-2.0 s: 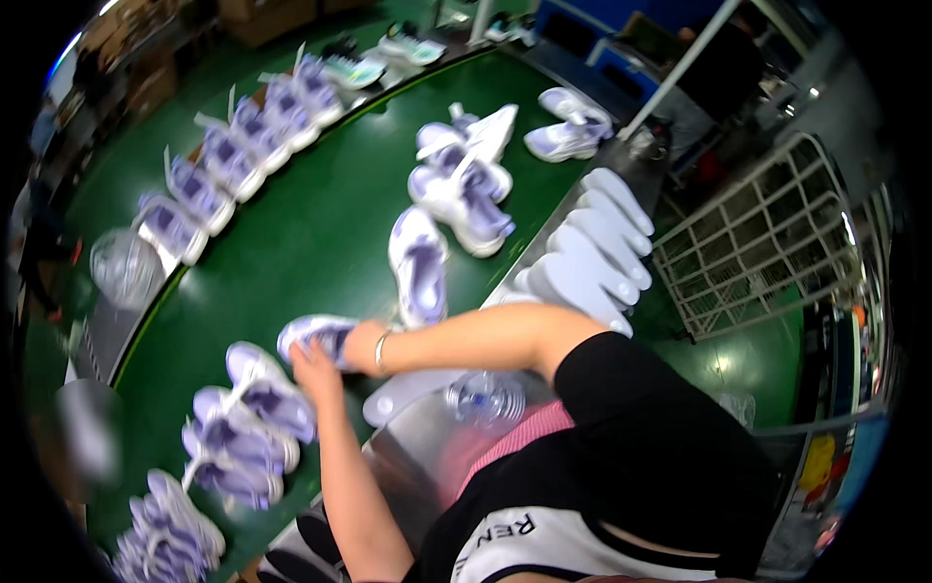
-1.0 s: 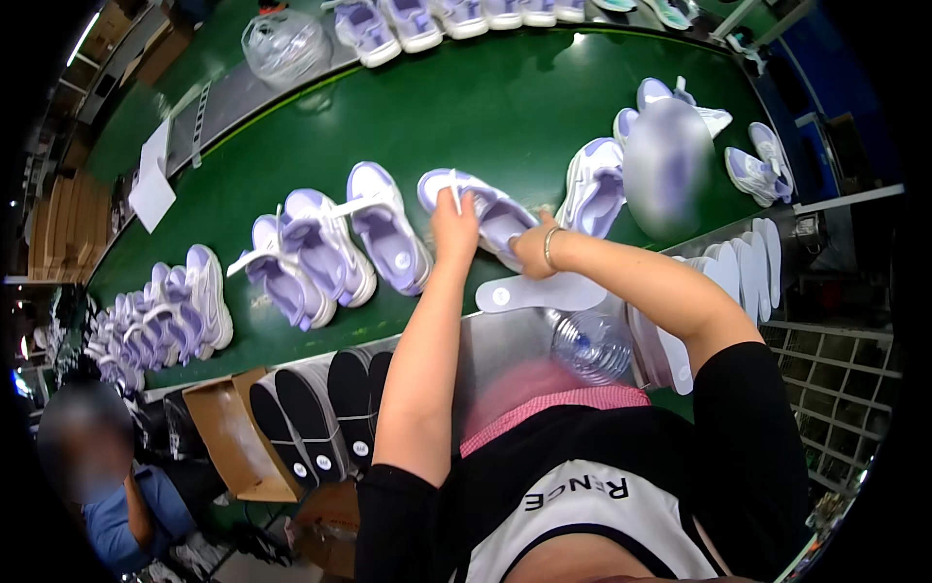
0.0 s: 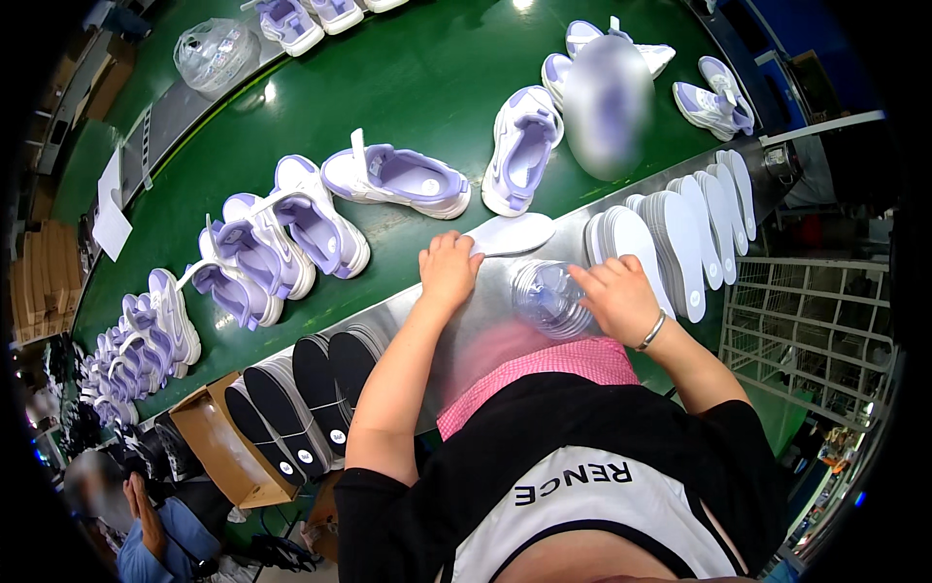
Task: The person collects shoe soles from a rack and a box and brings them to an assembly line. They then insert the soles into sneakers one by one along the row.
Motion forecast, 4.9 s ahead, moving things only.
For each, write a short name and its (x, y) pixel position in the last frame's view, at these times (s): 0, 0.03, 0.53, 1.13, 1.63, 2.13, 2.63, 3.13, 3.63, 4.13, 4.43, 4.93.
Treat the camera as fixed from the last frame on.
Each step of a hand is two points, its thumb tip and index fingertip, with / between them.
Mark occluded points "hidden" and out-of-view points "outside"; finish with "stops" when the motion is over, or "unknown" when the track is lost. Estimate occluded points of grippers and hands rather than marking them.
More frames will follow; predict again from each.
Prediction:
white and lilac sneaker: (521, 149) (521, 149) (521, 149) (480, 154) (468, 152) (464, 156) (461, 160) (483, 166) (480, 161) (460, 166) (419, 164) (413, 171)
white and lilac sneaker: (585, 117) (585, 117) (585, 117) (585, 117) (585, 117) (585, 117) (585, 117) (585, 117) (585, 117) (585, 117) (575, 106) (540, 122)
pale lilac insole: (498, 238) (501, 237) (491, 237) (400, 197) (547, 124) (517, 162) hidden hidden hidden hidden hidden (439, 176)
left hand: (481, 259)/(469, 238) (482, 258)/(468, 237) (456, 275)/(446, 247) (407, 229)/(404, 209) (507, 181)/(478, 163) (464, 138)/(460, 140) (478, 160)/(471, 138) (486, 165)/(474, 142) (481, 158)/(476, 135) (453, 151)/(452, 139) (440, 170)/(410, 149) (540, 133)/(507, 92)
right hand: (592, 302)/(576, 277) (592, 299)/(579, 273) (553, 208)/(549, 174) (547, 186)/(531, 158) (560, 166)/(569, 155) (488, 184)/(487, 174) (513, 190)/(516, 188) (514, 191)/(503, 187) (535, 208)/(531, 190) (560, 168)/(545, 144) (609, 156)/(608, 138) (661, 192)/(668, 167)

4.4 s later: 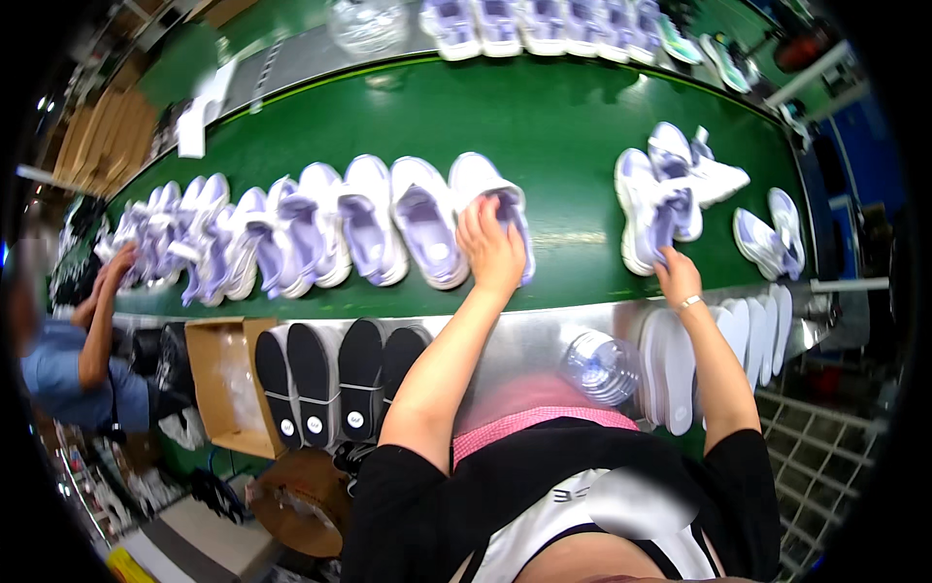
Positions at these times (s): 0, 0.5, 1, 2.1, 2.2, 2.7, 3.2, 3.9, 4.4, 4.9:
white and lilac sneaker: (642, 211) (606, 217) (580, 230) (575, 222) (573, 225) (575, 228) (570, 229) (546, 210) (533, 208) (533, 208)
white and lilac sneaker: (676, 178) (676, 178) (676, 178) (676, 178) (676, 178) (676, 178) (676, 178) (671, 180) (603, 208) (607, 208)
white and lilac sneaker: (717, 178) (717, 178) (717, 178) (717, 178) (717, 178) (717, 178) (717, 178) (717, 178) (716, 177) (669, 207)
pale lilac insole: hidden (740, 350) (735, 355) (605, 236) (603, 241) (595, 242) (587, 242) (556, 234) (533, 229) (533, 229)
left hand: (506, 228)/(488, 201) (602, 228)/(587, 182) (586, 217)/(578, 199) (584, 207)/(577, 199) (583, 206)/(574, 197) (587, 215)/(580, 198) (575, 208)/(564, 198) (568, 189)/(568, 162) (624, 278)/(635, 246) (622, 269)/(639, 242)
right hand: (655, 267)/(660, 250) (688, 314)/(702, 294) (727, 384)/(741, 379) (609, 254)/(610, 239) (624, 271)/(626, 242) (592, 247)/(584, 238) (599, 269)/(599, 263) (674, 237)/(676, 222) (677, 187)/(684, 164) (666, 262)/(666, 243)

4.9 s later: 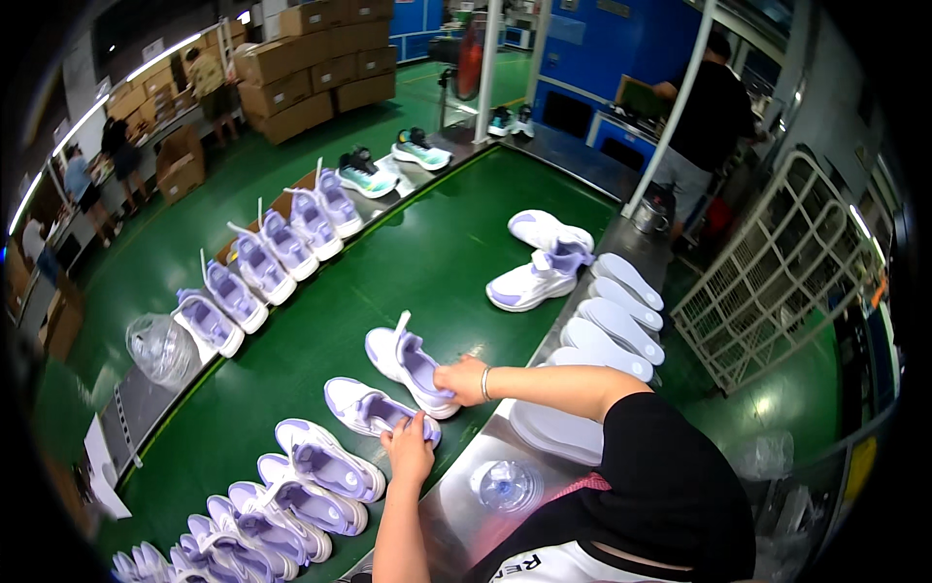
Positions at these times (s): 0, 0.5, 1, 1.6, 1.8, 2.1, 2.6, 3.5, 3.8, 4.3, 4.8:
white and lilac sneaker: (376, 411) (389, 411) (392, 415) (395, 418) (388, 420) (398, 407) (400, 411) (355, 435) stops
white and lilac sneaker: (411, 369) (407, 379) (407, 379) (407, 379) (407, 379) (407, 379) (407, 379) (407, 379) (408, 382) (414, 395) (413, 399)
pale lilac insole: (568, 430) (564, 421) (478, 408) (412, 427) (401, 427) hidden hidden hidden (366, 442) stops
pale lilac insole: hidden hidden hidden hidden hidden hidden hidden (594, 353) (602, 349) (474, 399) (437, 389)
left hand: (426, 442)/(417, 414) (385, 406)/(363, 403) (365, 402)/(356, 400) (373, 411)/(355, 406) (381, 420)/(359, 405) (392, 417)/(363, 402) (391, 421)/(367, 407) (349, 431)/(316, 424) (415, 369)/(386, 354) (401, 383)/(390, 386) (398, 386)/(386, 390)
right hand: (455, 400)/(442, 387) (568, 439)/(568, 408) (505, 416)/(503, 409) (445, 435)/(441, 423) (438, 430)/(434, 426) (415, 417)/(415, 417) (420, 423)/(413, 423) (515, 399)/(502, 380) (609, 371)/(613, 342) (461, 401)/(467, 397) (483, 394)/(479, 386)

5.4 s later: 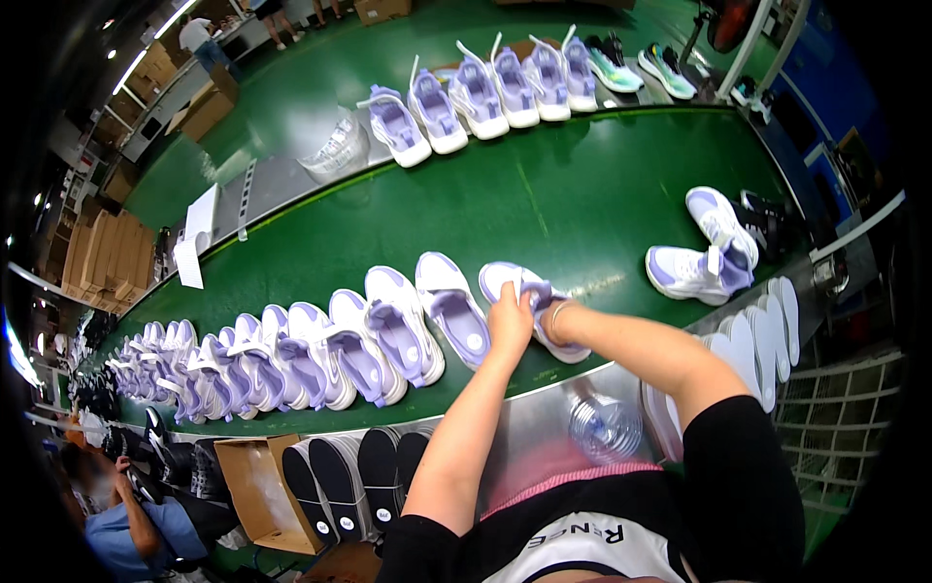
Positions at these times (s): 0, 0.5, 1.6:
white and lilac sneaker: (534, 308) (539, 309) (507, 277)
left hand: (527, 292)/(515, 291) (537, 288)/(524, 285) (555, 329)/(543, 309)
right hand: (556, 335)/(550, 326) (579, 355)/(577, 345) (744, 258)/(750, 246)

